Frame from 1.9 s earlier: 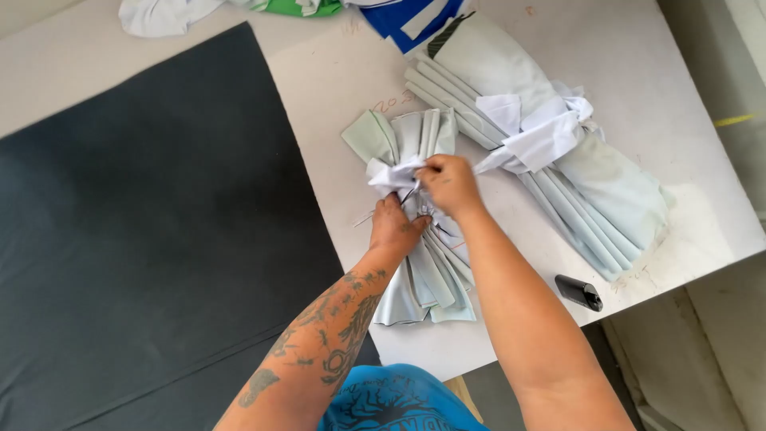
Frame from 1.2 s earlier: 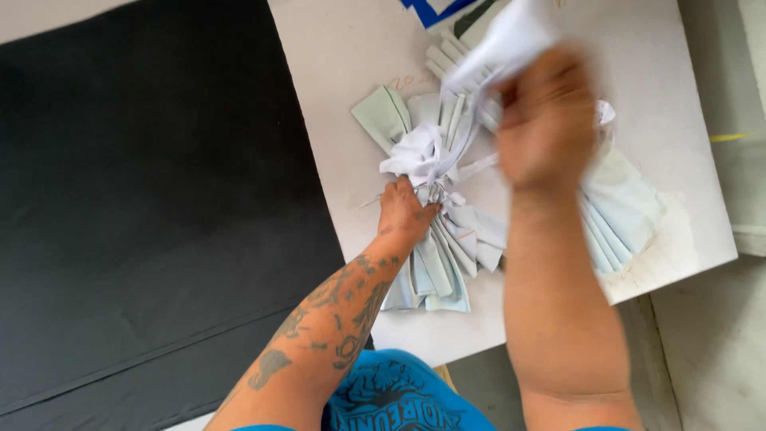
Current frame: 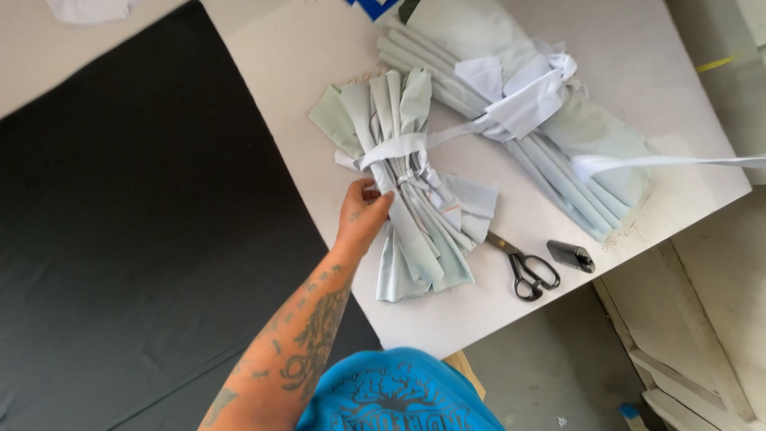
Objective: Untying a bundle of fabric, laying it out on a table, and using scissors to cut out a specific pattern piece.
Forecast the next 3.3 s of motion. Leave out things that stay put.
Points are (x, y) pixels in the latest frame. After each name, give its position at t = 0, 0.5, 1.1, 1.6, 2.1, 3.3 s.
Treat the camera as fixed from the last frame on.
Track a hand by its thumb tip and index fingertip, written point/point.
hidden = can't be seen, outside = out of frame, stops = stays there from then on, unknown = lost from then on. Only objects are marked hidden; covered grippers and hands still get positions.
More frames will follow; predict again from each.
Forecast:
dark printed panel with green band and yellow 06: (391, 206) (409, 193) (375, 277) (209, 354) outside (157, 356)
narrow white fabric tie: hidden hidden (404, 259) (240, 336) outside hidden
slim tied bundle of pale fabric: (373, 192) (398, 191) (402, 204) stops
left hand: (398, 197)/(375, 183) (395, 186)/(392, 183) (338, 232)/(396, 226) (179, 339)/(202, 328) outside (200, 408)/(199, 392)

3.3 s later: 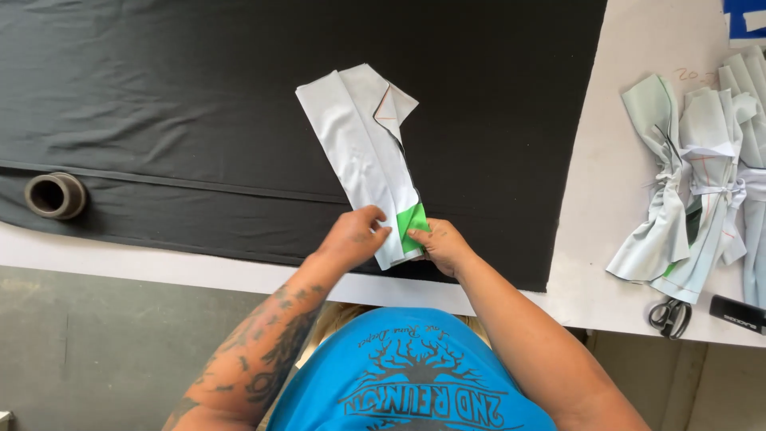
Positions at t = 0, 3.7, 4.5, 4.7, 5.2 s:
dark printed panel with green band and yellow 06: (369, 162) outside (499, 76) (493, 96) (485, 123)
left hand: (388, 229)/(384, 216) outside (407, 138)/(409, 135) (392, 166)/(394, 162) (377, 210)/(385, 203)
right hand: (402, 228)/(402, 227) outside (571, 174)/(566, 168) (566, 202)/(562, 194) (547, 233)/(542, 223)

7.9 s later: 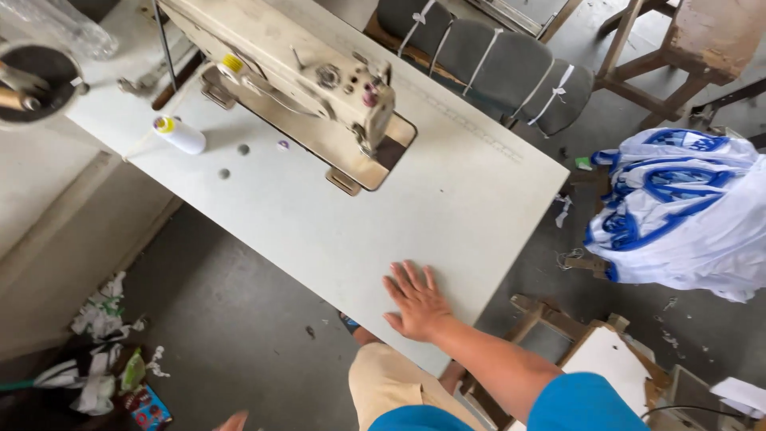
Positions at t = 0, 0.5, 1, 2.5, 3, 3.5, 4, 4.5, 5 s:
right hand: (383, 317)/(384, 278) (402, 309)/(394, 284) (442, 75)/(438, 67) unknown

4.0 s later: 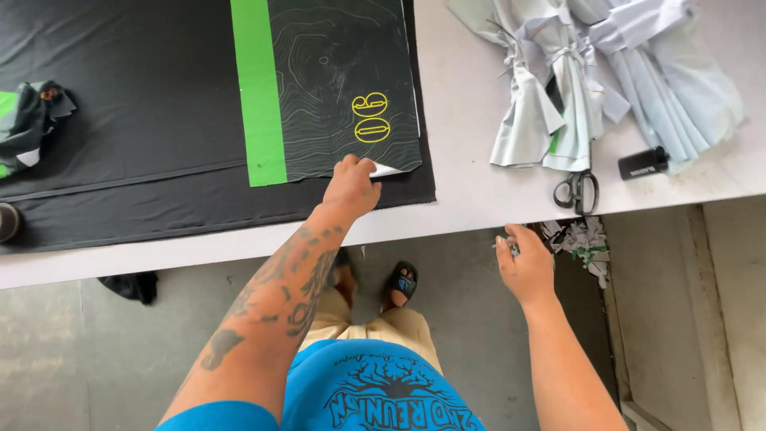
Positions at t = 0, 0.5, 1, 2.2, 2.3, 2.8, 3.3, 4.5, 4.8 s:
dark printed panel with green band and yellow 06: (329, 84) (324, 92) (321, 86) (333, 99) (331, 92) (327, 88) (330, 92) stops
left hand: (377, 188)/(372, 173) (346, 225)/(345, 220) (259, 185)/(256, 185) (226, 53)/(221, 55) (224, 40)/(218, 43) (231, 23)/(230, 30) (230, 24)/(230, 31) (254, 206)/(257, 188) (258, 233)/(263, 212)
right hand: (499, 241)/(508, 230) (443, 197)/(445, 193) (391, 195)/(390, 194) (408, 15)/(409, 19) outside/(406, 4) outside outside (430, 216)/(410, 195) (434, 214)/(418, 199)

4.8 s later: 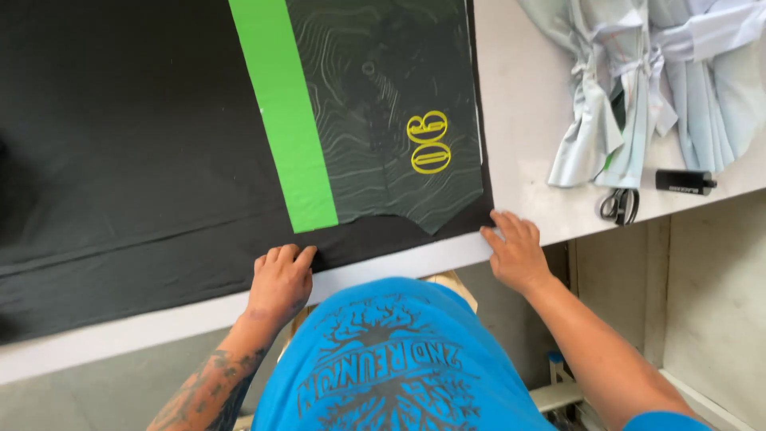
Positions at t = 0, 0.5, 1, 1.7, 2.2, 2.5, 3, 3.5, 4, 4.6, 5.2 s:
dark printed panel with green band and yellow 06: (369, 96) (389, 91) (402, 82) (404, 82) (406, 85) (407, 80) (406, 85) (426, 96) stops
black-handled scissors: (620, 201) (620, 201) (620, 201) (620, 201) (620, 201) (620, 201) (620, 201) (620, 201) (620, 201) (632, 209) (524, 268)
left hand: (308, 271)/(312, 249) (310, 236)/(303, 245) (317, 224)/(313, 237) (330, 225)/(336, 235) (338, 224)/(330, 231) (329, 225)/(326, 208) (326, 227)/(324, 209) (299, 116)/(286, 74) (295, 28)/outside (269, 152)/(261, 114) (298, 270)/(293, 251)
right hand: (502, 245)/(485, 230) (317, 30)/(325, 37) outside outside outside (308, 26)/(288, 0) (298, 39)/(277, 10) (446, 125)/(434, 110) (579, 224)/(583, 206) (617, 223)/(623, 214) (516, 291)/(524, 270)

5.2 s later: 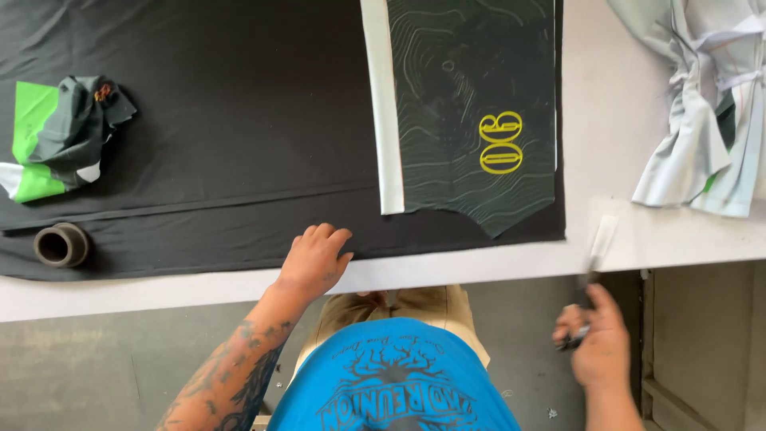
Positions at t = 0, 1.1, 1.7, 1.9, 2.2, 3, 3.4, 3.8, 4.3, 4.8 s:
black-handled scissors: (589, 285) (382, 290) (379, 272) (379, 268) (377, 246) (372, 204) (372, 171) (371, 143) (368, 100) (364, 71)
left hand: (347, 256)/(345, 236) (364, 280)/(372, 246) (363, 287)/(369, 255) (362, 289)/(369, 257) (362, 291)/(368, 261) (360, 293)/(368, 266) (360, 293)/(366, 266) (346, 205)/(346, 187) (341, 167)/(332, 135) (343, 169)/(335, 139)
right hand: (577, 310)/(588, 289) (372, 322)/(387, 294) (370, 300)/(384, 276) (369, 303)/(385, 278) (368, 280)/(382, 262) (364, 236)/(378, 222) (365, 199)/(377, 189) (363, 172)/(377, 163) (356, 137)/(374, 127) (355, 106)/(373, 105)

